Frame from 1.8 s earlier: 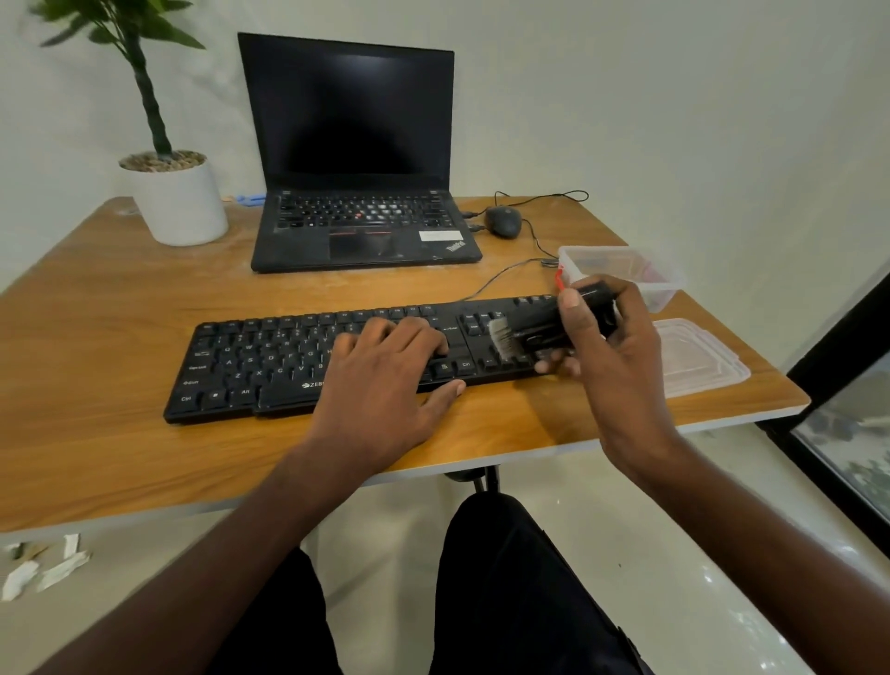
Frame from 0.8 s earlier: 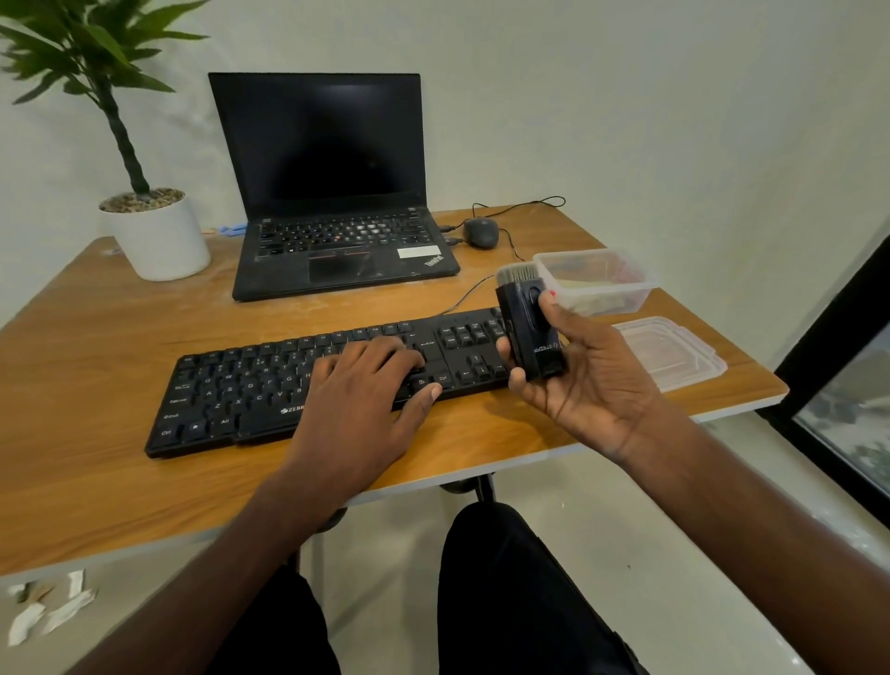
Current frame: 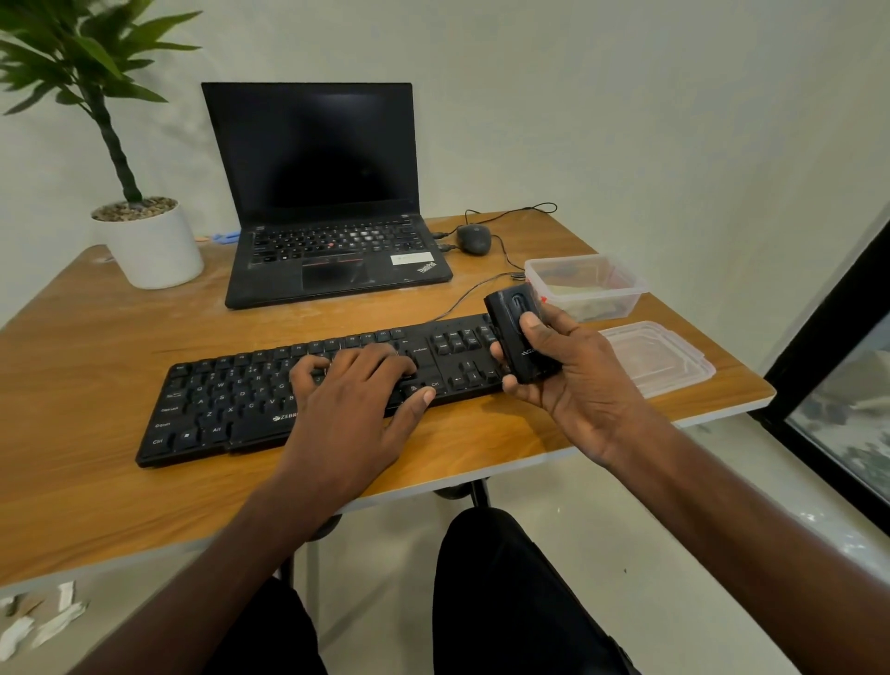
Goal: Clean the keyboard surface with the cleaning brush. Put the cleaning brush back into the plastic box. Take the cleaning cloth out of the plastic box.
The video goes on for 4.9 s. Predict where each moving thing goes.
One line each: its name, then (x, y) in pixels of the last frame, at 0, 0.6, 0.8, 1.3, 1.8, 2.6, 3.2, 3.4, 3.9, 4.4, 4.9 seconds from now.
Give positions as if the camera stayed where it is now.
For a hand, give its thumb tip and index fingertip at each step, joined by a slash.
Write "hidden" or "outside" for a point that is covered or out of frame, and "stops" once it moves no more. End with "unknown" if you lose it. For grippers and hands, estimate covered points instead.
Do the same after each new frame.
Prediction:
black cleaning brush: (521, 334) (641, 340) (631, 343) stops
beige cleaning cloth: (581, 299) (581, 299) (581, 299) (581, 299) (562, 297) (433, 306) (401, 373) (378, 366) (426, 342) (423, 333) (437, 346)
left hand: (423, 389)/(410, 376) (523, 362)/(511, 341) (570, 349)/(554, 322) (570, 310)/(566, 279) (567, 302)/(562, 281) (409, 292)/(425, 284) (371, 352)/(368, 316) (356, 338)/(349, 302) (372, 322)/(382, 339) (431, 359)/(402, 340) (397, 351)/(388, 345)
right hand: (522, 321)/(515, 303) (639, 319)/(652, 307) (635, 318)/(643, 308) (618, 263)/(602, 258) (570, 292)/(570, 283) (439, 284)/(440, 268) (421, 320)/(415, 320) (397, 341)/(409, 296) (460, 309)/(439, 303) (445, 321)/(421, 298) (446, 320)/(448, 306)

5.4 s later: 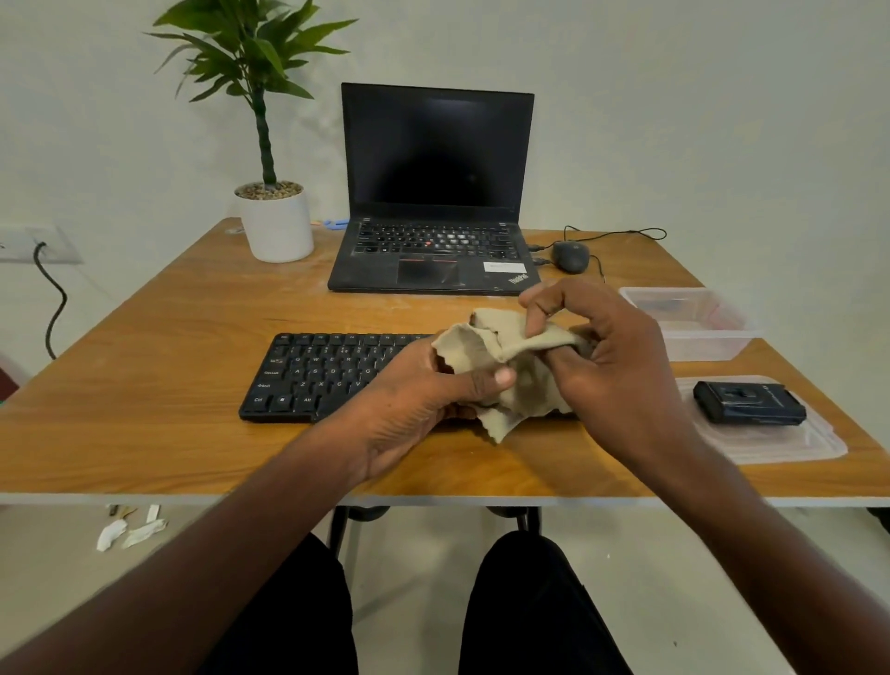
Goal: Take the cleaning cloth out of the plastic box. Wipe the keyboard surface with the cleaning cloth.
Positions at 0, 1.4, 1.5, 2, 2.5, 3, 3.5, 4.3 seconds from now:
beige cleaning cloth: (512, 365) (497, 378) (501, 377) (489, 376) (469, 361) (484, 379) (487, 401) (316, 325)
left hand: (507, 380)/(508, 350) (475, 353)/(487, 350) (477, 365)/(486, 347) (435, 352)/(470, 311) (418, 325)/(448, 322) (451, 362)/(458, 334) (458, 340)/(464, 309) (296, 419)/(275, 304)
right hand: (540, 345)/(525, 329) (522, 367)/(502, 346) (521, 366)/(510, 339) (555, 360)/(528, 365) (540, 367)/(496, 357) (505, 386)/(502, 343) (481, 382)/(475, 354) (286, 298)/(286, 300)

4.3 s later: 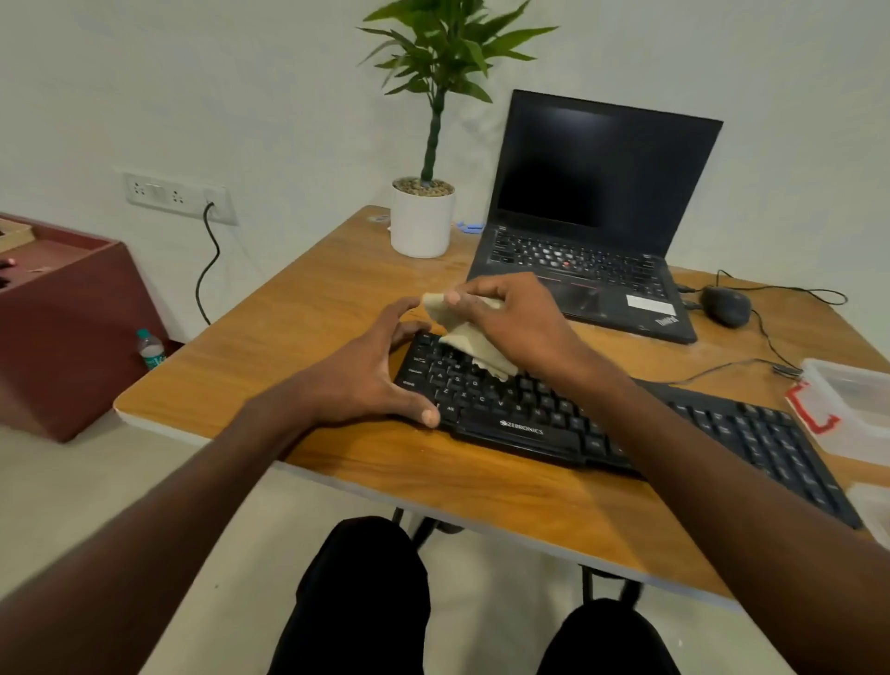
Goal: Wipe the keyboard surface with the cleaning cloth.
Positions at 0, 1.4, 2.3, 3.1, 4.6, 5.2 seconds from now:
beige cleaning cloth: (470, 334) (442, 327) (448, 325) (453, 326) (452, 331) (460, 335)
right hand: (449, 302)/(445, 302) (429, 335)/(421, 330) (437, 331)/(423, 275) (441, 326)/(433, 318) (425, 336)/(423, 331) (436, 346)/(430, 336)

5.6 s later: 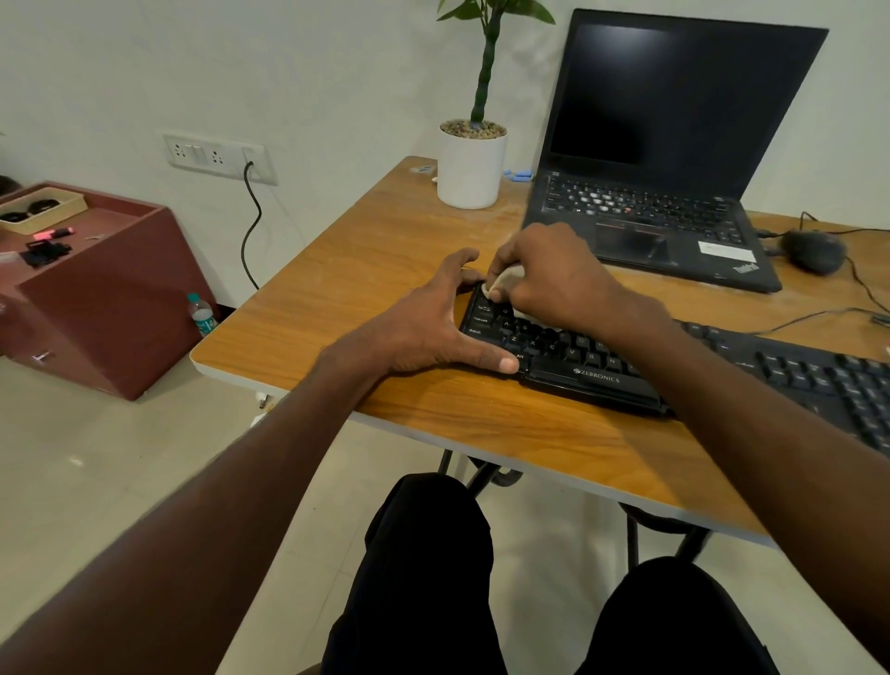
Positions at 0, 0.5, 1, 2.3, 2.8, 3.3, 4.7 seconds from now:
beige cleaning cloth: (508, 283) (527, 290) (521, 285) (576, 293) (557, 281) (583, 300) (556, 303)
left hand: (516, 369)/(483, 254) (519, 381)/(490, 257) (519, 382)/(487, 260) (521, 382)/(490, 270) (523, 381)/(498, 276) stops
right hand: (493, 291)/(490, 278) (521, 295)/(516, 289) (505, 295)/(500, 286) (560, 292)/(552, 280) (538, 284)/(534, 264) (573, 296)/(557, 288) (568, 306)/(536, 298)

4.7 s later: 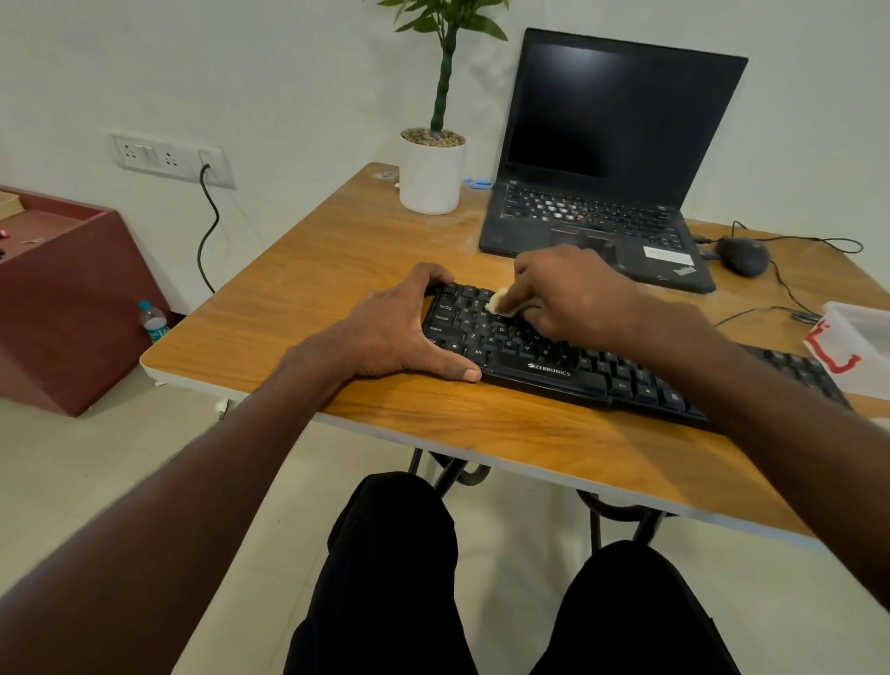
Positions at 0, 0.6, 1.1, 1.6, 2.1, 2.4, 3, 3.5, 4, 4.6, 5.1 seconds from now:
beige cleaning cloth: (512, 302) (535, 303) (535, 296) (533, 313) (553, 316) (561, 316) (544, 316) (546, 304) (554, 310) (558, 303) (536, 305)
right hand: (523, 305)/(493, 297) (535, 299)/(509, 301) (529, 300)/(516, 297) (540, 324)/(522, 311) (561, 319)/(542, 313) (568, 320)/(548, 314) (552, 315)/(529, 312) (538, 301)/(536, 298) (541, 320)/(532, 310) (556, 311)/(548, 306) (535, 320)/(523, 304)

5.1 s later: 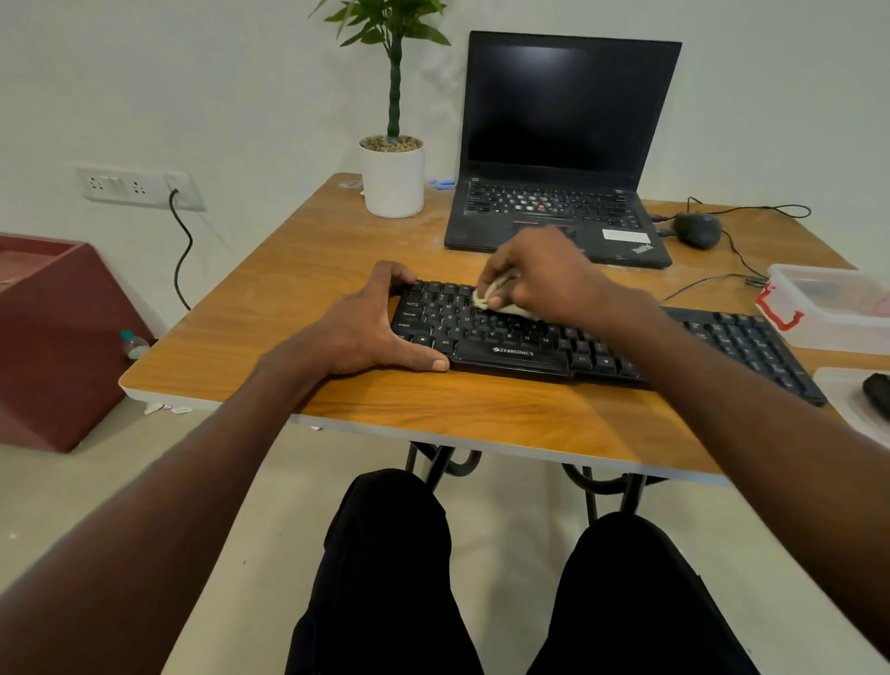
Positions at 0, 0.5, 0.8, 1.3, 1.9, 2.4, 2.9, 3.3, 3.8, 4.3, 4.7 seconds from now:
beige cleaning cloth: (498, 294) (562, 294) (534, 297) (520, 299) (542, 290) (551, 288) (584, 299) (597, 302) (566, 299) (576, 280) (572, 303)
left hand: (444, 367)/(415, 284) (474, 277)/(448, 246) (480, 280)/(472, 263) (468, 280)/(468, 272) (466, 289)/(468, 272) stops
right hand: (498, 308)/(486, 294) (548, 302)/(542, 277) (539, 304)/(523, 297) (534, 307)/(511, 301) (537, 296)/(525, 288) (542, 296)/(536, 287) (579, 306)/(566, 302) (592, 306)/(578, 304) (564, 297)/(557, 288) (576, 281)/(568, 276) (566, 310)/(556, 302)

